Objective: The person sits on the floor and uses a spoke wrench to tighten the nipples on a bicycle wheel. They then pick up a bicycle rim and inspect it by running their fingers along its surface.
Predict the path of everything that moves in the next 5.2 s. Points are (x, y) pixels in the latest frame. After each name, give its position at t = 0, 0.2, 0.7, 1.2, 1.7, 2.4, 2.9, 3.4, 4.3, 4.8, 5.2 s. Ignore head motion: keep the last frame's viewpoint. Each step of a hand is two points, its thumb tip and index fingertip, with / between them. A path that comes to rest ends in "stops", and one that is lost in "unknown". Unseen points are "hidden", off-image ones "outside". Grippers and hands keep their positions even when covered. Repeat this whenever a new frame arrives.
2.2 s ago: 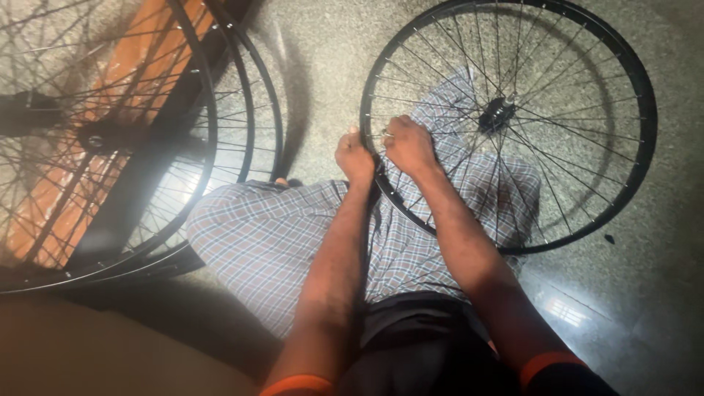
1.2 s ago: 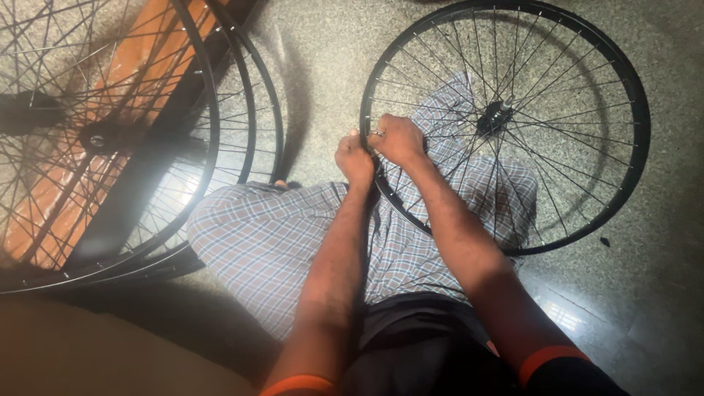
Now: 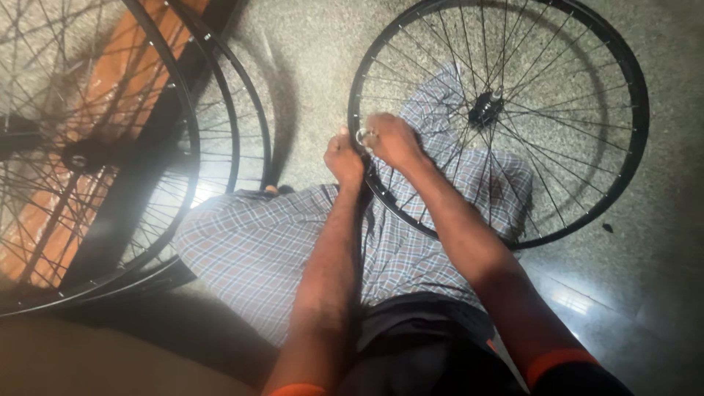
small round metal spoke wrench: (364, 135) (358, 138) (382, 142) (377, 144) (367, 137) (373, 138) (375, 139) (370, 133) stops
left hand: (343, 130)/(354, 143) (341, 128)/(354, 138) (346, 124)/(357, 134) (355, 147)/(367, 148) (351, 142)/(364, 144) stops
right hand: (368, 138)/(373, 131) (362, 141)/(370, 135) (386, 145)/(387, 141) (386, 142)/(383, 136) (375, 140)/(374, 140) (375, 137)/(375, 133) (375, 138)/(380, 134) (373, 139)/(374, 126) (369, 135)/(365, 131) stops

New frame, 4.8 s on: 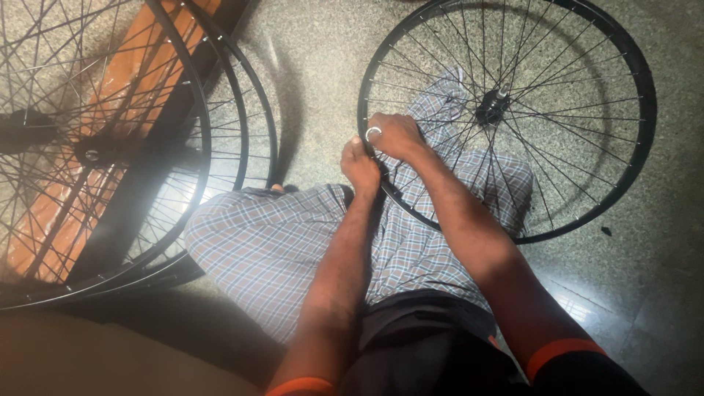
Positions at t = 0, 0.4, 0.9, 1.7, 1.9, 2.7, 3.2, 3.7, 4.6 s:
black spoked bicycle wheel: (498, 111) (497, 110) (497, 110) (500, 112) (499, 108) (512, 131) (492, 124) (507, 125) (515, 125)
small round metal spoke wrench: (374, 134) (374, 135) (374, 134) (378, 138) (387, 152) (394, 132) (381, 139) stops
left hand: (354, 138)/(367, 145) (354, 138)/(368, 147) (354, 139)/(368, 147) (357, 137)/(369, 141) (357, 133)/(366, 139) (383, 149)/(374, 129) (353, 144)/(368, 147) (360, 136)/(370, 133) (363, 137)/(373, 134)
right hand: (372, 133)/(374, 127) (371, 135)/(374, 129) (372, 133)/(372, 128) (380, 140)/(381, 136) (387, 153)/(391, 148) (398, 134)/(404, 130) (391, 141)/(390, 136) (374, 128)/(377, 130) (378, 140)/(382, 132)

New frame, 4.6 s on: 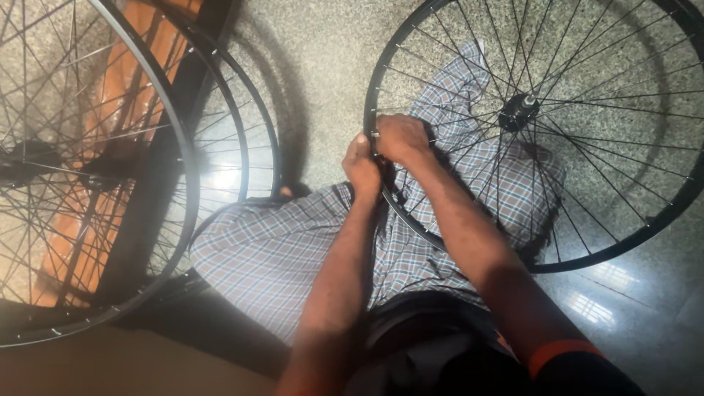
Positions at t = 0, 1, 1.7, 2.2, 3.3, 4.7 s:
black spoked bicycle wheel: (528, 114) (525, 116) (515, 109) stops

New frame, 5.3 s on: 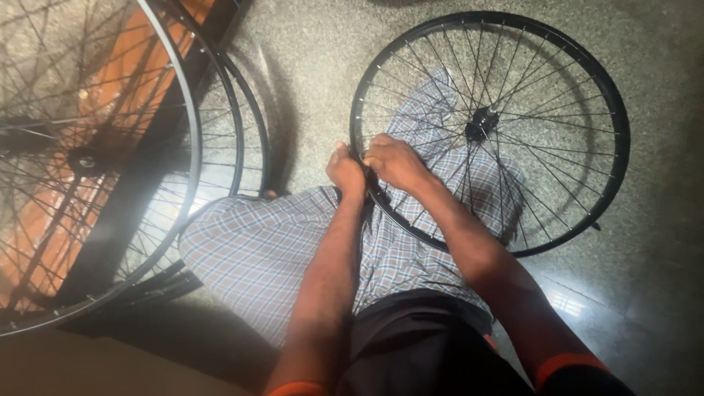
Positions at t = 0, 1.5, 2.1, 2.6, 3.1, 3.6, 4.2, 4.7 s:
left hand: (339, 142)/(355, 149) (345, 145)/(360, 155) (352, 145)/(363, 154) (354, 143)/(364, 152) (352, 144)/(362, 149) (351, 139)/(361, 147) (352, 148)/(359, 146) (354, 149)/(363, 149)
right hand: (366, 161)/(369, 159) (372, 151)/(377, 147) (374, 152)/(377, 139) (374, 148)/(377, 142) (369, 157)/(372, 145) (386, 159)/(385, 155) (370, 143)/(368, 144) (368, 151)/(374, 147)

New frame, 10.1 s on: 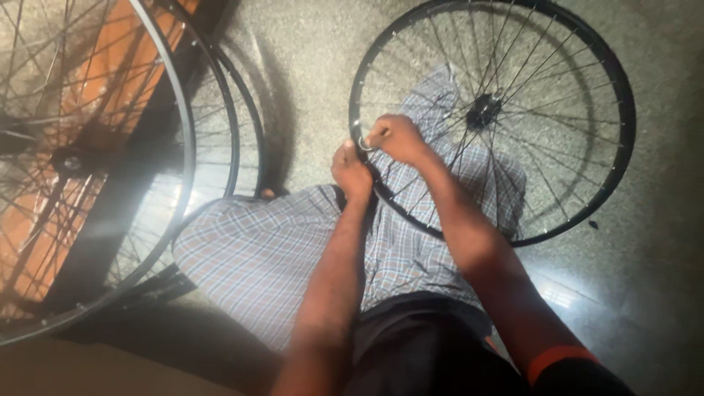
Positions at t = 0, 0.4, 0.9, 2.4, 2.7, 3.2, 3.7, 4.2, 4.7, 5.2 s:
small round metal spoke wrench: (367, 141) (366, 139) (391, 148) (365, 136) (369, 137) (367, 137) (362, 140) (360, 137) (362, 136) (367, 136)
left hand: (347, 141)/(360, 151) (347, 140)/(358, 145) (353, 143)/(362, 151) (348, 142)/(354, 142) (347, 142)/(354, 140) (346, 142)/(352, 141) (348, 142)/(357, 143) (346, 142)/(355, 141) (343, 144)/(355, 147) (337, 147)/(345, 144)
right hand: (367, 143)/(370, 139) (364, 150)/(365, 137) (394, 149)/(396, 142) (367, 139)/(370, 128) (364, 145)/(369, 141) (367, 132)/(369, 125) (368, 139)/(370, 130) (356, 141)/(359, 131) (362, 138)/(364, 125) (370, 137)/(369, 133)

